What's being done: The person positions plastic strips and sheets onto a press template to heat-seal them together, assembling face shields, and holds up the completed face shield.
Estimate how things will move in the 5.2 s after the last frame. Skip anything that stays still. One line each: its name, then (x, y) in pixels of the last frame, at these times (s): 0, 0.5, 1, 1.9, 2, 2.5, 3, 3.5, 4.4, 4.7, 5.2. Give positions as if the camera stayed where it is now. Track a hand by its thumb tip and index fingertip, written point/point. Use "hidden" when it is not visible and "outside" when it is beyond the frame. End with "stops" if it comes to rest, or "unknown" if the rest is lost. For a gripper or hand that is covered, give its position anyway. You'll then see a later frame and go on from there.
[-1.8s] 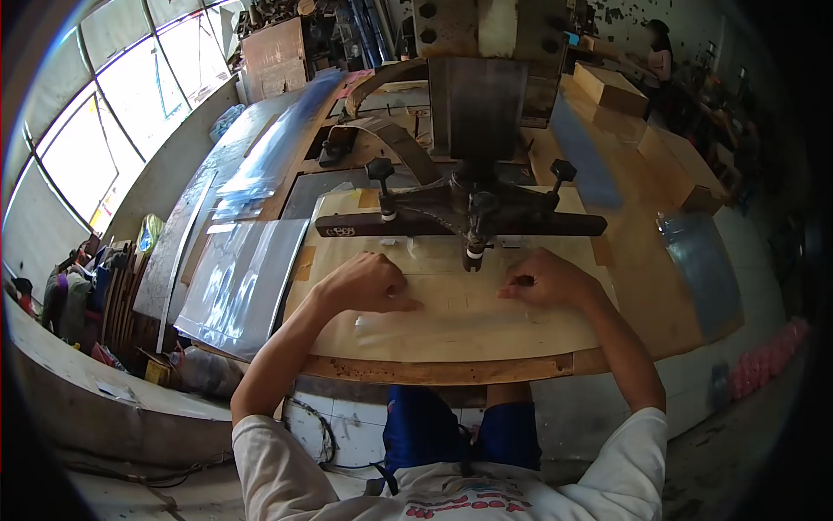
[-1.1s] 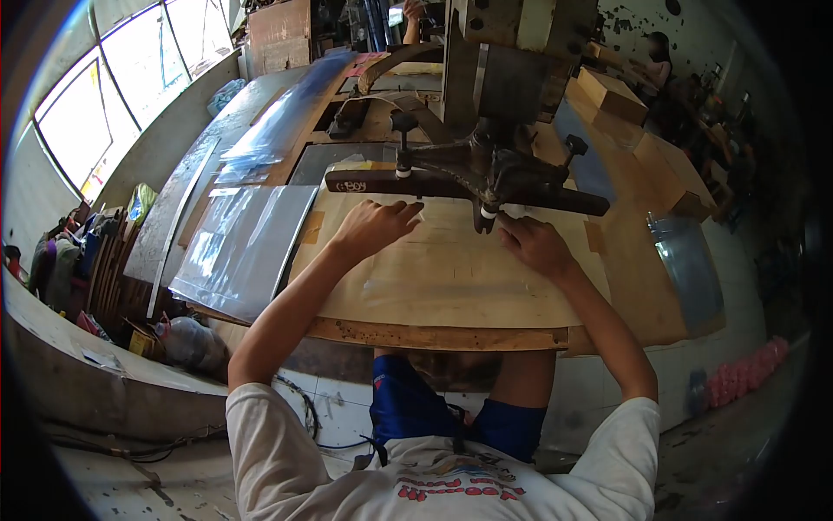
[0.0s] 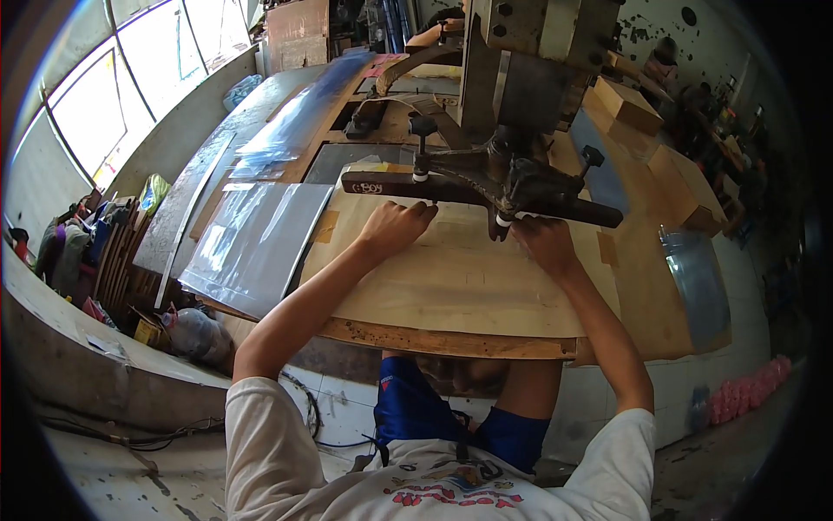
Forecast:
clear face shield with headband strip: (469, 240) (465, 250) (485, 250) (571, 155) (570, 152) (630, 254) (595, 422) (566, 440) hidden hidden hidden
left hand: (414, 221)/(430, 205) (418, 230)/(424, 220) (431, 233)/(436, 226) (493, 83)/(481, 98) (494, 85)/(484, 98) (583, 234)/(562, 224) (467, 201)/(469, 177) (395, 254)/(401, 215) (290, 281)/(283, 235) (284, 303)/(275, 250) (256, 287)/(259, 265)
right hand: (515, 230)/(513, 222) (511, 240)/(513, 232) (534, 250)/(538, 248) (645, 137)/(643, 128) (645, 137)/(642, 128) (660, 298)/(655, 276) (638, 432)/(634, 436) (623, 446)/(622, 444) (553, 435)/(548, 433) (546, 424)/(541, 421) (545, 423)/(540, 419)

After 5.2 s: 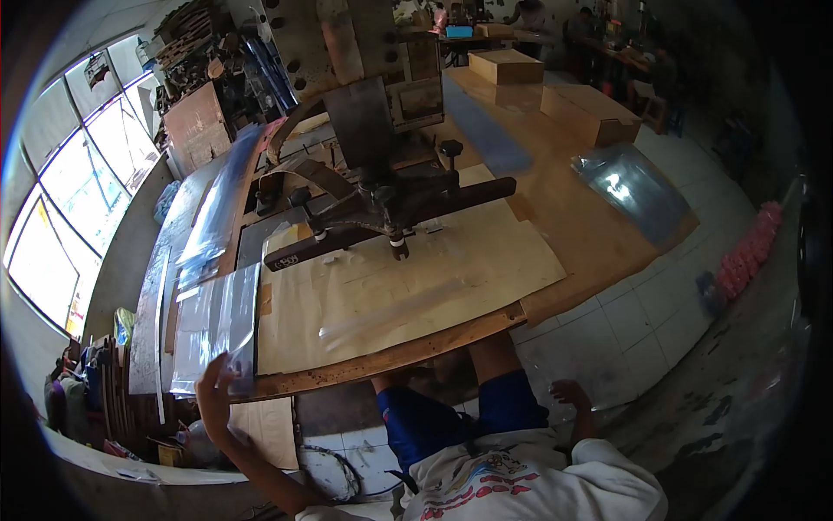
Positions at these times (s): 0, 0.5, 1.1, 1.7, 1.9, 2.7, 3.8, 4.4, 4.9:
clear plastic sheet: (215, 328) (217, 329) (218, 326) (247, 308) (283, 320) (339, 306) (380, 284) (380, 292) (384, 286)
left hand: (229, 372)/(225, 354) (225, 359)/(225, 360) (215, 359)/(219, 351) (284, 336)/(291, 312) (307, 324)/(311, 298) (362, 303)/(368, 278) (324, 310)/(330, 285) (320, 299)/(322, 276) (316, 295)/(321, 267)
right hand: (555, 386)/(550, 385) (560, 404)/(556, 403) (557, 400)/(552, 399) (557, 398)/(554, 397) (559, 398)/(555, 397) (629, 302)/(627, 291) (445, 248)/(434, 237) (430, 269)/(419, 255) (439, 240)/(428, 230)

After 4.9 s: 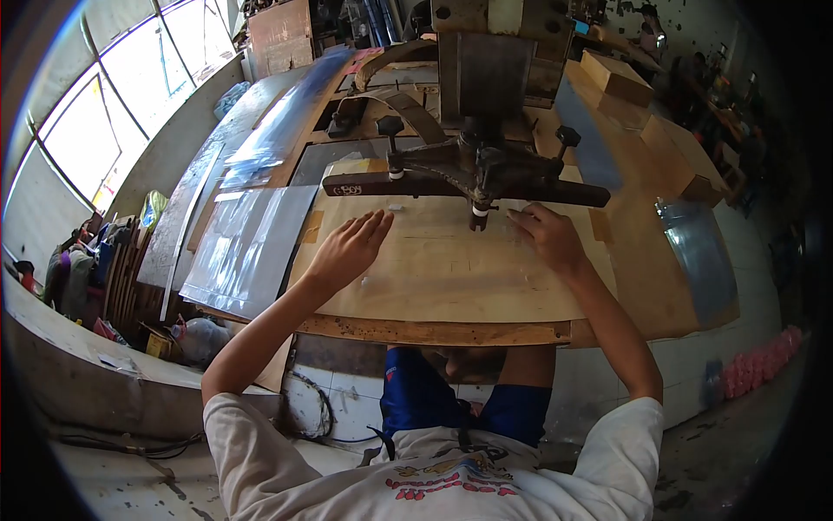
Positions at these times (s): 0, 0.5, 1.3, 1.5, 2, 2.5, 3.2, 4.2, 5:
left hand: (371, 240)/(387, 213) (380, 224)/(396, 201) (399, 227)/(396, 199) (400, 228)/(398, 200) (400, 225)/(400, 199) (391, 228)/(388, 209) (389, 231)/(387, 211) (403, 280)/(402, 253) (398, 264)/(391, 242)
right hand: (518, 228)/(511, 214) (522, 221)/(522, 211) (509, 230)/(522, 207) (509, 231)/(523, 209) (506, 228)/(524, 206) (516, 230)/(528, 210) (517, 229)/(528, 209) (506, 270)/(515, 263) (506, 271)/(509, 263)

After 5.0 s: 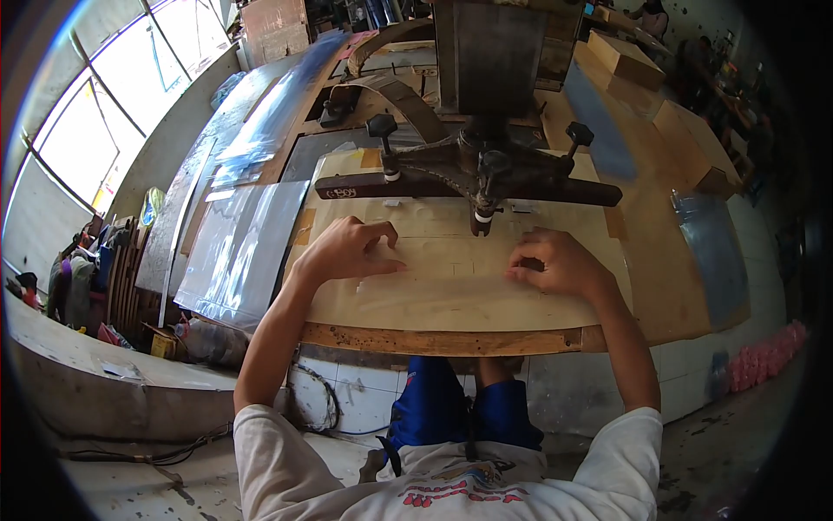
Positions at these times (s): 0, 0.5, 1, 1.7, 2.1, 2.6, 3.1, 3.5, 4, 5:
narrow clear plastic strip: (453, 287) (453, 287) (453, 287) (453, 287) (453, 287) (453, 287) (453, 287) (480, 288) (484, 261) (475, 266)
left hand: (395, 269)/(388, 244) (398, 263)/(383, 243) (397, 258)/(383, 241) (391, 243)/(382, 218) (393, 233)/(375, 204) (392, 229)/(376, 203) (441, 293)/(437, 257) (470, 296)/(459, 276) (462, 268)/(463, 262) (434, 267)/(433, 269)
right hand: (513, 277)/(516, 267) (511, 277)/(516, 268) (512, 274)/(517, 266) (532, 235)/(537, 214) (527, 235)/(538, 210) (527, 235)/(538, 211) (507, 279)/(508, 263) (502, 295)/(503, 280) (509, 272)/(509, 260) (519, 260)/(514, 249)

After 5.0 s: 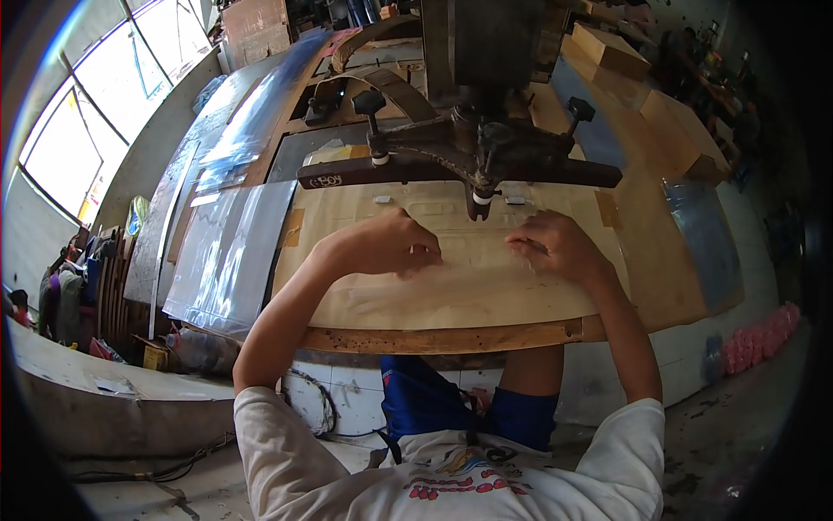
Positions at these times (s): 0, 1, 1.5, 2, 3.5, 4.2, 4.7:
narrow clear plastic strip: (471, 258) (463, 233) (458, 229) (446, 219) stops
left hand: (431, 260)/(429, 262) (411, 240)/(418, 233) (404, 242)/(418, 225) (393, 227)/(405, 215) (395, 224)/(411, 211) (399, 223)/(410, 211) (393, 229)/(409, 211)
right hand: (516, 249)/(511, 238) (505, 240)/(502, 231) (505, 238)/(506, 229) (499, 228)/(498, 221) (507, 223)/(497, 212) stops

